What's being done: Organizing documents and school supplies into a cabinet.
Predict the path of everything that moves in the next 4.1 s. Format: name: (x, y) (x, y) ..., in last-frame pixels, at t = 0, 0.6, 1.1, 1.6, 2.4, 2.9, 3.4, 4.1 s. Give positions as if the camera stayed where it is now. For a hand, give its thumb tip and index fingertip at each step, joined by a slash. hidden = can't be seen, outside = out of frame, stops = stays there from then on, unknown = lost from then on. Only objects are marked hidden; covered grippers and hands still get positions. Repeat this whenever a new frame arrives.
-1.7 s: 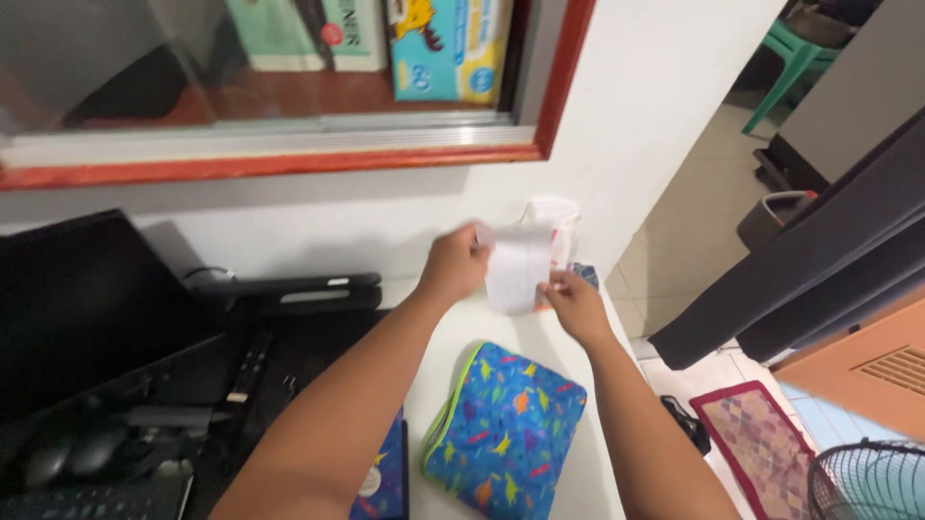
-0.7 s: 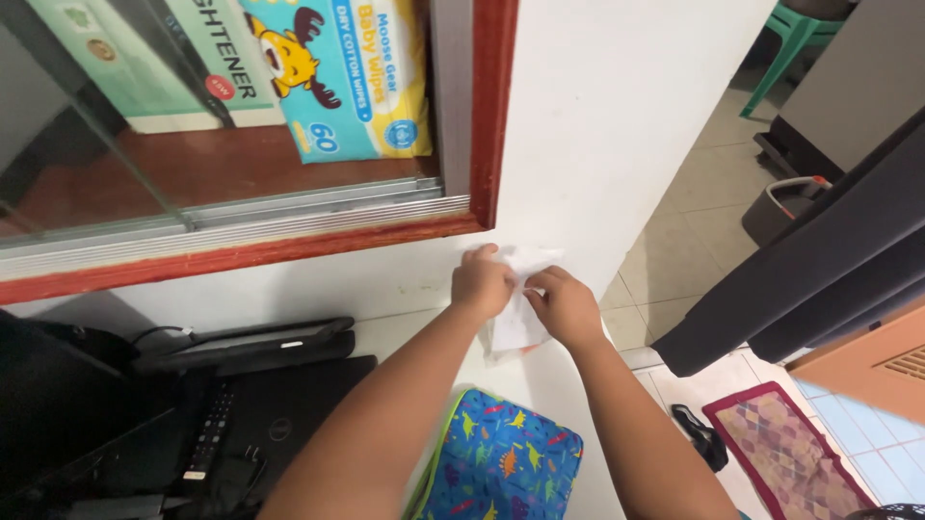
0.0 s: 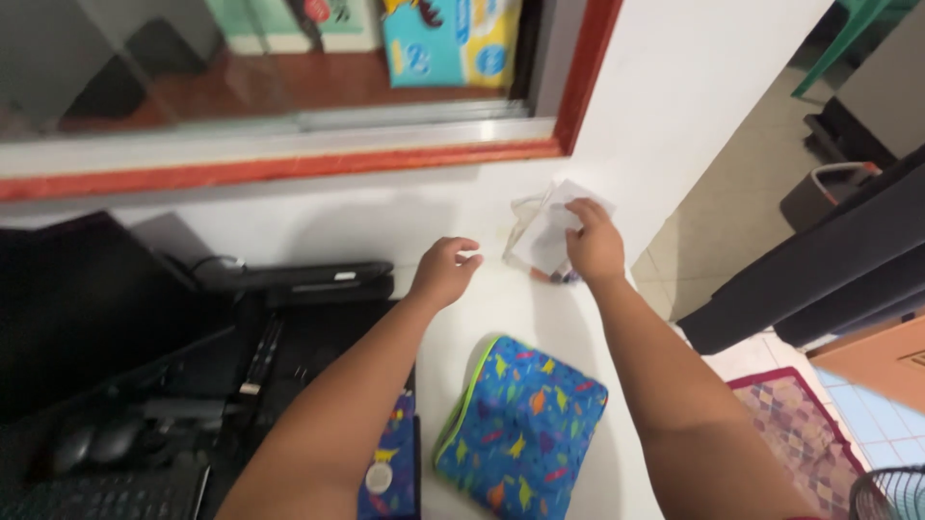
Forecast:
white folded papers: (556, 231) (532, 250) stops
blue dinosaur zipper pouch: (523, 428) (536, 411) (535, 426) (587, 427) (543, 420) (559, 417) (592, 444) (587, 425)
small blue dinosaur box: (387, 462) (386, 437) (397, 426) (483, 337) (481, 354) (530, 348) (609, 382) (612, 387)
left hand: (482, 259)/(476, 248) (375, 451)/(382, 378) (375, 439)/(368, 409) (450, 352)/(430, 325) (461, 356)/(440, 326) (523, 360)/(506, 330) (593, 393)/(587, 364) (576, 443)/(522, 378)
right hand: (570, 233)/(568, 207) (469, 405)/(454, 388) (555, 435)/(533, 433) (649, 448)/(640, 436) (566, 419)/(531, 362) (580, 428)/(554, 370) (640, 432)/(625, 411) (642, 391)/(649, 376)

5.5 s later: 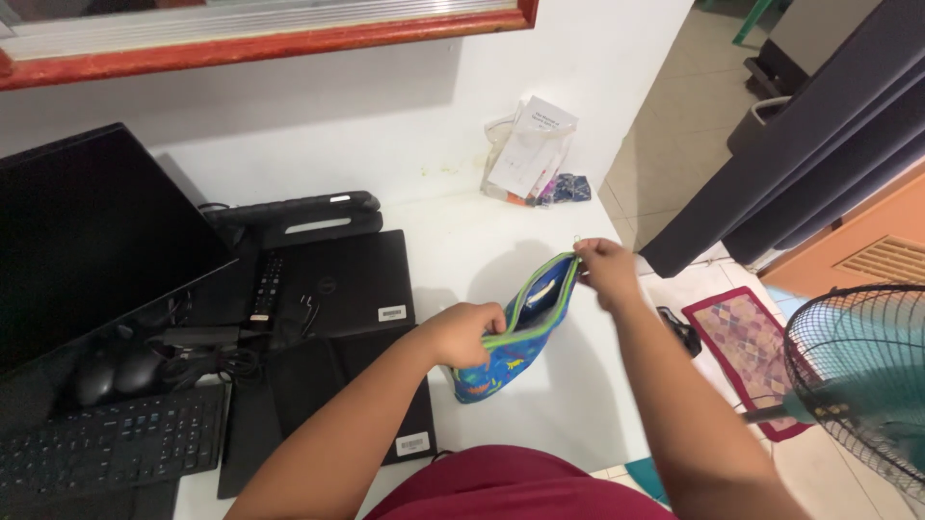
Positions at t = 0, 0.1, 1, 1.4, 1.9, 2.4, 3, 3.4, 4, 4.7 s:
blue dinosaur zipper pouch: (517, 332) (511, 332) (503, 349) (496, 347) (491, 341) (479, 313) (472, 299) (175, 223) outside outside
left hand: (486, 362)/(499, 330) (500, 365)/(505, 316) (521, 265)/(527, 260) (554, 320)/(543, 288) (528, 250)/(512, 279) (478, 226)/(466, 236) (440, 241)/(447, 233) (65, 142)/(81, 145) outside outside
right hand: (574, 247)/(572, 251) (565, 250)/(562, 254) (538, 274)/(533, 276) (556, 257)/(552, 258) (537, 265)/(533, 269) (457, 388)/(449, 378) (469, 197)/(465, 199) (312, 118)/(296, 123) outside outside

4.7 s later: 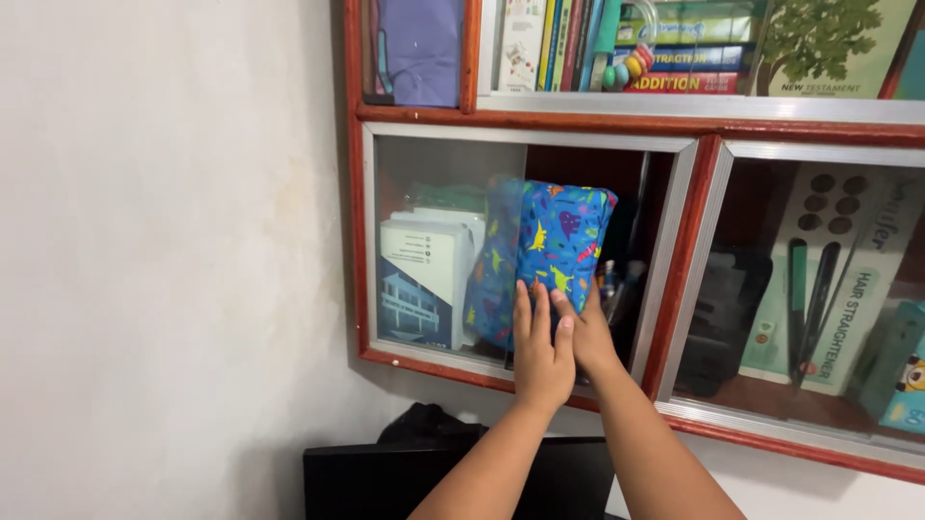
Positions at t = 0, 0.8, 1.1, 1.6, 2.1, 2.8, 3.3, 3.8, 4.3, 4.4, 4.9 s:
blue dinosaur zipper pouch: (541, 263) (536, 275) (532, 273) (547, 286) (553, 283) (514, 258) (525, 260) (527, 264) (527, 271) (528, 271) (535, 275)
left hand: (567, 320)/(538, 286) (557, 351)/(549, 329) (566, 352)/(559, 331) (554, 239)/(559, 216) (549, 228)/(546, 210) (584, 263)/(581, 199) (609, 212)/(574, 206) (608, 205)/(575, 211) (578, 182)/(564, 201) (577, 182)/(563, 200) (581, 293)/(555, 256)
right hand: (553, 294)/(569, 269) (543, 312)/(562, 275) (562, 310)/(575, 271) (564, 307)/(564, 272) (558, 302)/(576, 266) (530, 313)/(562, 266) (550, 322)/(576, 280) (540, 335)/(580, 315) (562, 339)/(596, 310) (555, 348)/(589, 311) (588, 353)/(590, 311)

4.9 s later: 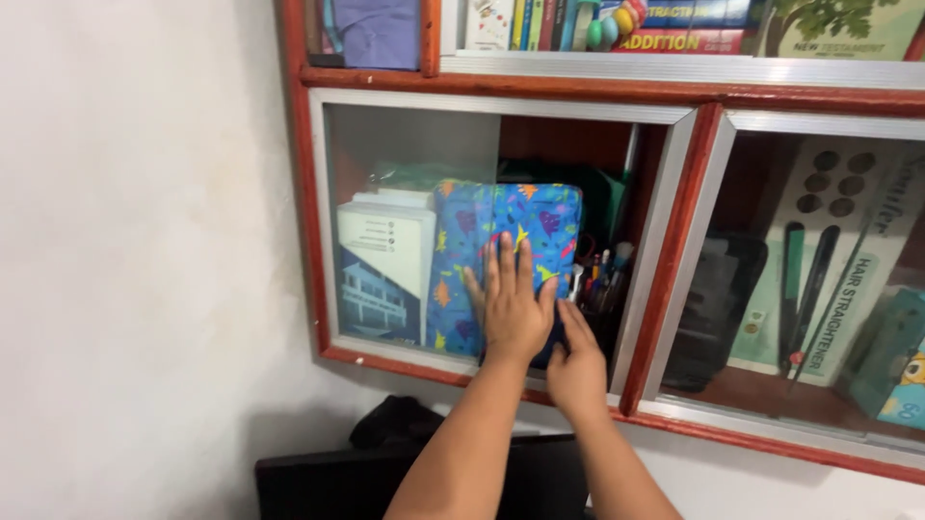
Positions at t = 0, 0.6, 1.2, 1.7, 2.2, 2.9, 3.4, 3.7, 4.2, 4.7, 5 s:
blue dinosaur zipper pouch: (503, 264) (487, 270) (487, 270) (487, 270) (487, 270) (487, 270) (475, 266) (473, 266) (467, 263) (475, 266) (474, 266)
black zippered case: hidden hidden outside outside outside (522, 276) (606, 293) (603, 295) (564, 253) (542, 266) (550, 274)
left hand: (554, 283)/(526, 243) (586, 511)/(558, 464) outside outside outside (511, 353)/(492, 316) (546, 329)/(538, 284) (531, 331)/(519, 298) (525, 325)/(516, 307) (520, 338)/(517, 329) (525, 338)/(515, 336)
right hand: (561, 347)/(564, 302) outside outside outside outside (523, 340)/(539, 307) (611, 354)/(640, 329) (608, 356)/(635, 326) (541, 318)/(555, 291) (512, 331)/(547, 302) (522, 334)/(567, 297)

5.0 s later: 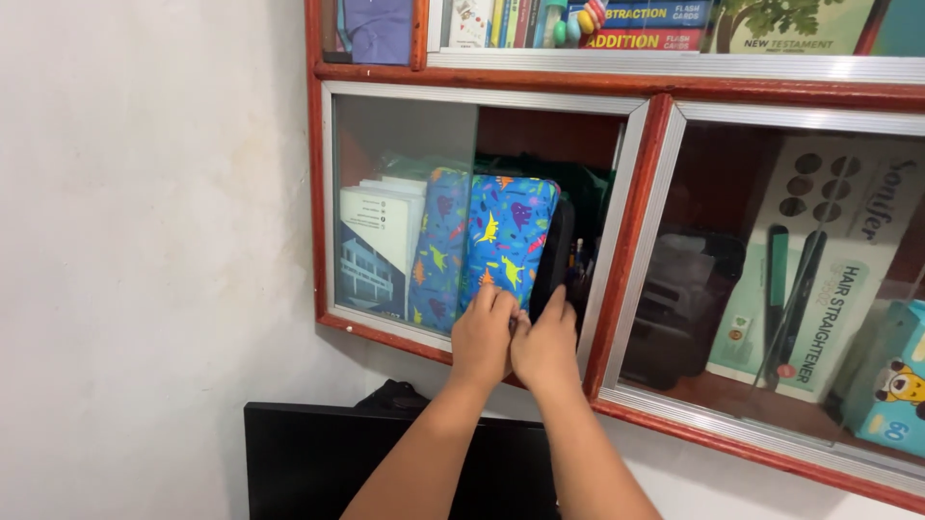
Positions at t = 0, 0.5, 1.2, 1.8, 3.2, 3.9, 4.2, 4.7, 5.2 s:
sliding glass cabinet door: (399, 214) (399, 214) (399, 214) (399, 214) (512, 233) (518, 235) (518, 235) hidden hidden
left hand: (522, 315)/(512, 311) (513, 321)/(512, 299) (521, 314)/(518, 288) (538, 298)/(544, 261) (572, 323)/(514, 286) (457, 299)/(420, 291) (480, 325)/(434, 309) outside outside
right hand: (522, 315)/(567, 285) (540, 289)/(522, 283) (526, 287)/(526, 276) (532, 303)/(543, 285) (581, 382)/(577, 368) (597, 392)/(607, 375) (596, 426)/(600, 406) outside outside

